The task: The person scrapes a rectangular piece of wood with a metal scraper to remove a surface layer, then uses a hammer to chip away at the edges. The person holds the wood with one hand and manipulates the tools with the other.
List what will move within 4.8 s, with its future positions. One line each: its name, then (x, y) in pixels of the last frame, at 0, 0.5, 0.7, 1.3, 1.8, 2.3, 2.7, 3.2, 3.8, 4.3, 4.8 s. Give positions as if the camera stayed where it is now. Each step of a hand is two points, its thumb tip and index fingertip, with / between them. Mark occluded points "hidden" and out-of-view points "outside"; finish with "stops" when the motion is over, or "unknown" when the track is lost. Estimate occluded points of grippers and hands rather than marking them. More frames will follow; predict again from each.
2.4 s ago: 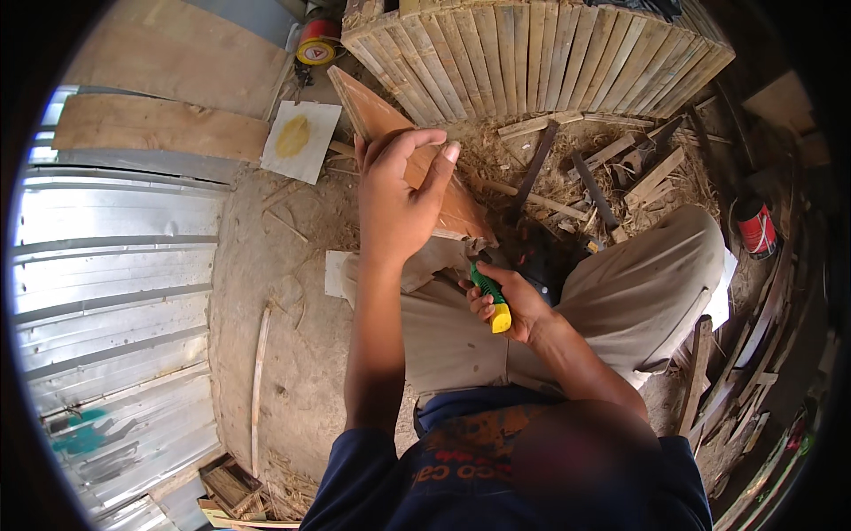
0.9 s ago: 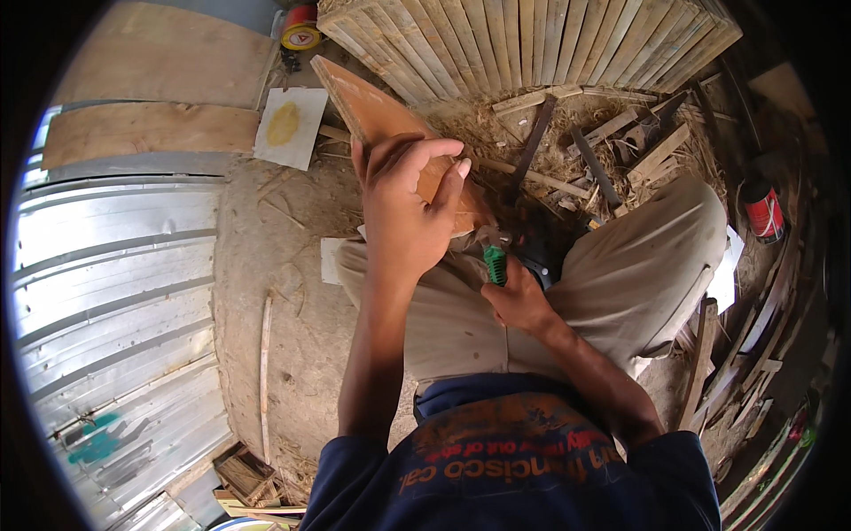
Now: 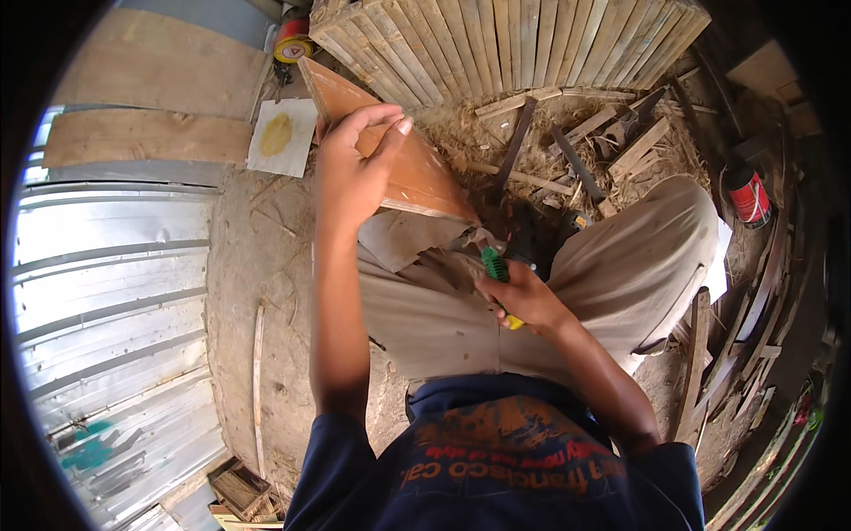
reddish-brown rectangular wooden board: (399, 162) (389, 143) (389, 144) (366, 106) (367, 108) (440, 179) (416, 167) (400, 177) (394, 159) (382, 148) (392, 148)
claw hammer with green and yellow handle: (493, 263) (465, 256) (465, 254) (474, 249) (481, 248) (488, 227) (501, 298) (484, 278) (465, 254) (462, 248) (456, 259)
left hand: (409, 122)/(398, 112) (423, 127)/(411, 115) (423, 129)/(413, 116) (444, 133)/(437, 123) (457, 141)/(446, 127) (467, 101)/(456, 88) (443, 104)/(438, 90) (415, 126)/(404, 119) (431, 141)/(420, 131) (417, 133)/(409, 125) (373, 157)/(392, 110)
right hand: (483, 287)/(493, 285) (448, 250)/(451, 261) (447, 247)/(452, 258) (469, 270)/(476, 270) (476, 267)/(487, 266) (484, 257)/(499, 243) (521, 311)/(516, 270) (473, 283)/(481, 294) (453, 256)/(468, 267) (448, 264)/(462, 272) (451, 274)/(457, 264)

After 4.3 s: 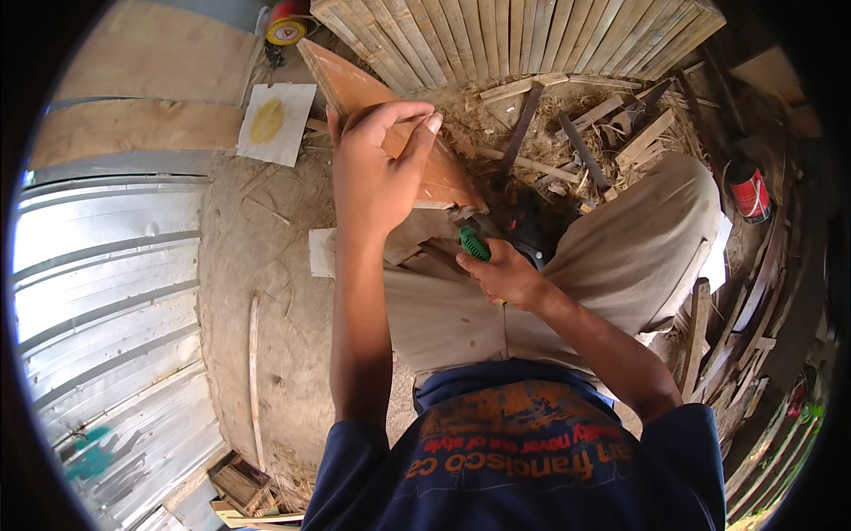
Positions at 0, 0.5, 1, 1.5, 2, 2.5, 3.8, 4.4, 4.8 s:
reddish-brown rectangular wooden board: (399, 138) (411, 138) (416, 127) (393, 117) (402, 140) (410, 137) (400, 133) (408, 138) (387, 141)
claw hammer with green and yellow handle: (473, 243) (466, 253) (468, 232) (486, 245) (507, 223) (472, 232) (484, 214) (463, 238) (470, 230)
left hand: (439, 123)/(428, 113) (388, 148)/(412, 96) (365, 78)/(389, 31) (352, 91)/(378, 52) (384, 116)/(388, 105) (399, 106)/(404, 97) (356, 116)/(388, 77) (368, 132)/(396, 94) (344, 152)/(373, 112)
right hand: (459, 260)/(473, 267) (461, 269)/(466, 258) (461, 262)/(470, 236) (479, 263)/(490, 238) (496, 234)/(511, 245) (460, 239)/(471, 249) (472, 232)/(486, 229) (458, 225)/(449, 258) (468, 215)/(464, 248)

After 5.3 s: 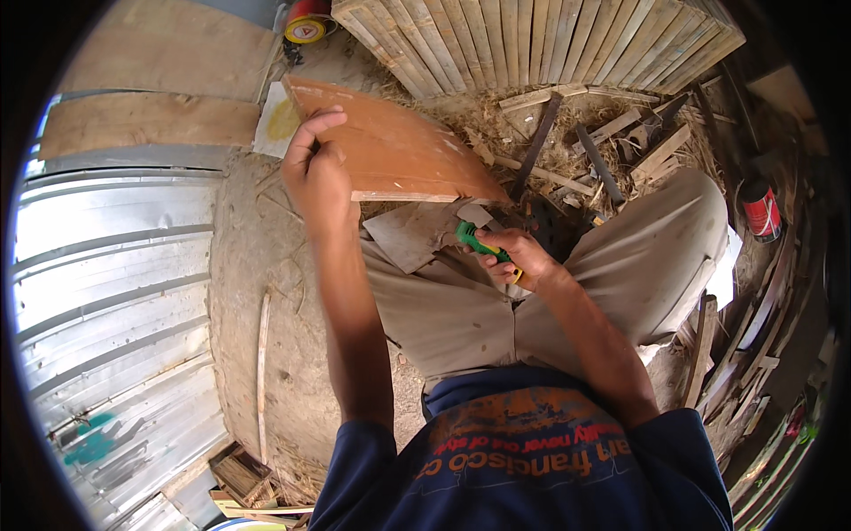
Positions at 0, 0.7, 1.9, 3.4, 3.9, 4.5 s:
reddish-brown rectangular wooden board: (392, 149) (488, 123) (407, 116) (473, 123) (436, 129) (443, 144)
claw hammer with green and yellow handle: (476, 239) (495, 211) (474, 217) (519, 249) (555, 243) (530, 183)
left hand: (336, 150)/(342, 114) (443, 61)/(459, 42) (311, 79)/(344, 103) (444, 55)/(462, 90) (396, 69)/(415, 107) (415, 94)/(429, 131)
right hand: (480, 230)/(470, 250) (499, 206)/(487, 220) (493, 208)/(465, 222) (529, 262)/(521, 265) (552, 260)/(561, 242) (539, 200)/(549, 172)

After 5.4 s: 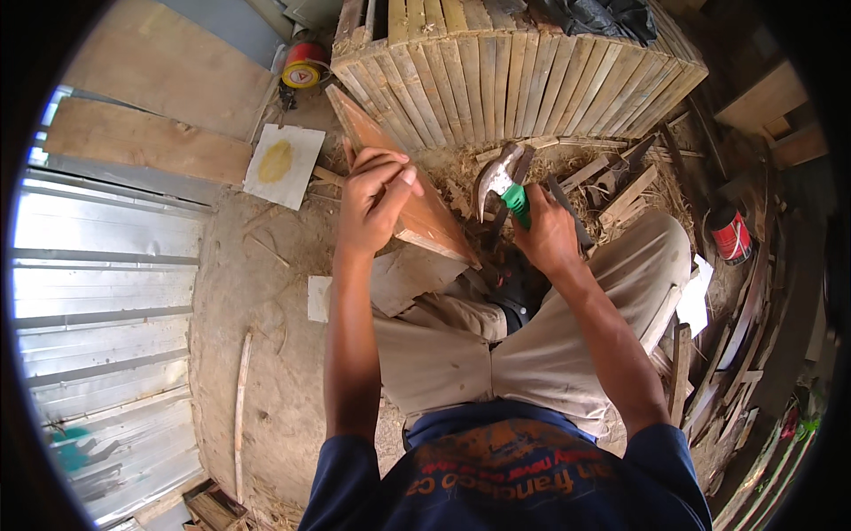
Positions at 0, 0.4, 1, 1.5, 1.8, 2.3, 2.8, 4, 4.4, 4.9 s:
reddish-brown rectangular wooden board: (419, 206) (393, 190) (395, 187) (393, 185) (401, 182) (397, 189) (397, 191) (422, 189) (415, 181) (402, 175)
claw hammer with green and yellow handle: (513, 199) (528, 248) (484, 283) (545, 304) (547, 314) (495, 312) (474, 285) (479, 283) (477, 282) (491, 276)
left hand: (407, 169)/(411, 193) (332, 152)/(356, 182) (336, 141)/(359, 169) (338, 144)/(360, 173) (347, 139)/(370, 167) (341, 139)/(368, 164) (342, 146)/(369, 168) (378, 164)/(394, 191) (353, 148)/(378, 175) (330, 130)/(354, 153)
right hand: (518, 218)/(528, 197) (516, 237)/(520, 260) (478, 290)/(489, 306) (541, 328)/(541, 316) (549, 337)/(552, 315) (489, 317)/(490, 320) (465, 296)/(476, 305) (476, 300)/(485, 308) (470, 302)/(484, 279) (481, 286)/(497, 275)

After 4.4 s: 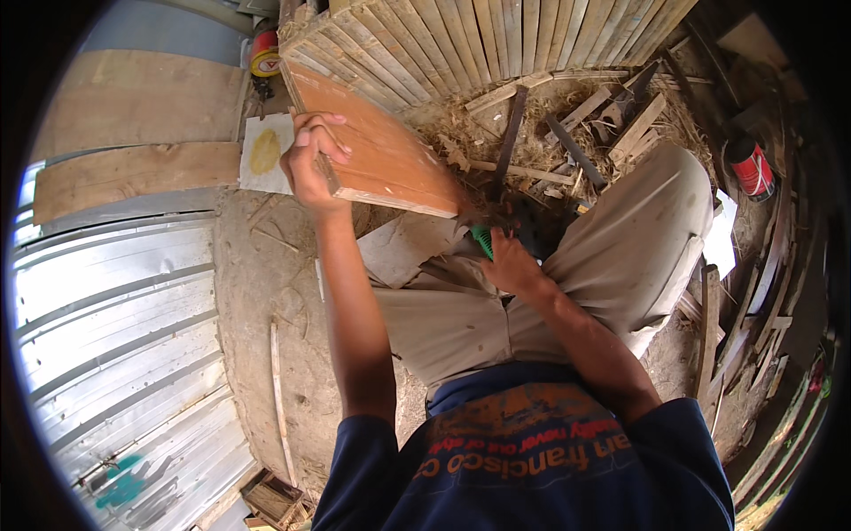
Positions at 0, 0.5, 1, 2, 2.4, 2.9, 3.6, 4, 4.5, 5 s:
reddish-brown rectangular wooden board: (380, 153) (369, 148) (355, 154) (369, 149) (350, 151) (381, 159) (422, 170) (480, 175) (387, 163) (366, 166)
claw hammer with green and yellow handle: (483, 240) (498, 231) (486, 230) (475, 242) (468, 231) (487, 257) (504, 244) (531, 276) (523, 241) (512, 208)
left hand: (304, 137)/(341, 156) (279, 123)/(313, 138) (274, 146)/(309, 156) (290, 128)/(329, 150) (278, 142)/(316, 162) (331, 121)/(370, 145) (385, 119)/(415, 144) (456, 127)/(468, 152) (318, 122)/(356, 138) (272, 150)/(310, 154)
right hand: (478, 262)/(490, 236) (488, 244)/(505, 229) (470, 230)/(477, 231) (463, 260)/(470, 244) (467, 248)/(472, 231) (472, 249)/(480, 254) (499, 248)/(506, 245) (521, 290)/(535, 280) (515, 262)/(523, 245) (506, 221)/(515, 217)

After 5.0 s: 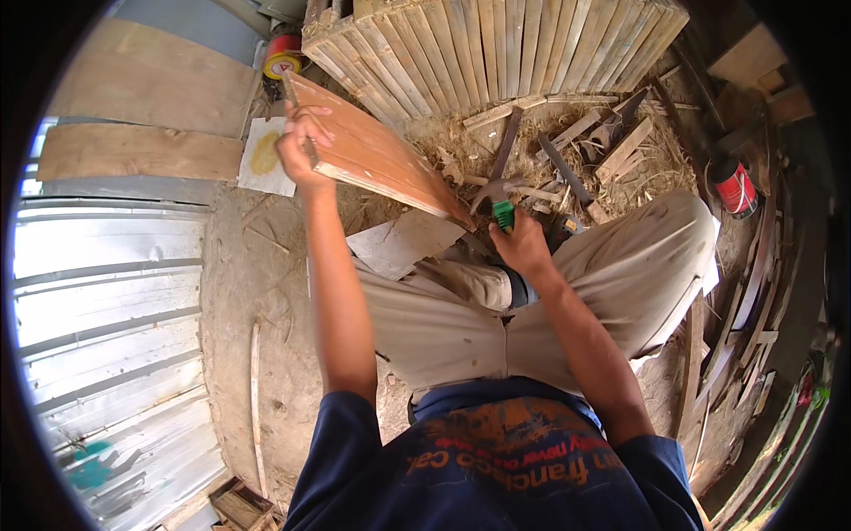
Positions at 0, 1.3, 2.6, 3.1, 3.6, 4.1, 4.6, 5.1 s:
reddish-brown rectangular wooden board: (372, 155) (372, 142) (371, 139) (369, 144) (375, 138) (369, 139) (373, 131) (379, 123)
claw hammer with green and yellow handle: (503, 214) (482, 244) (492, 231) (490, 235) (492, 242) (488, 241) (487, 239) (492, 222)
left hand: (288, 129)/(322, 139) (251, 105)/(278, 117) (245, 106)/(276, 112) (237, 107)/(263, 116) (248, 99)/(276, 106) (242, 97)/(269, 106) (255, 75)/(283, 84) (262, 59)/(288, 66)
right hand: (496, 226)/(505, 223) (473, 237)/(474, 246) (483, 241)/(488, 245) (476, 232)/(478, 239) (476, 233)/(483, 240) (473, 233)/(478, 240) (473, 237)/(475, 246) (485, 241)/(501, 221)

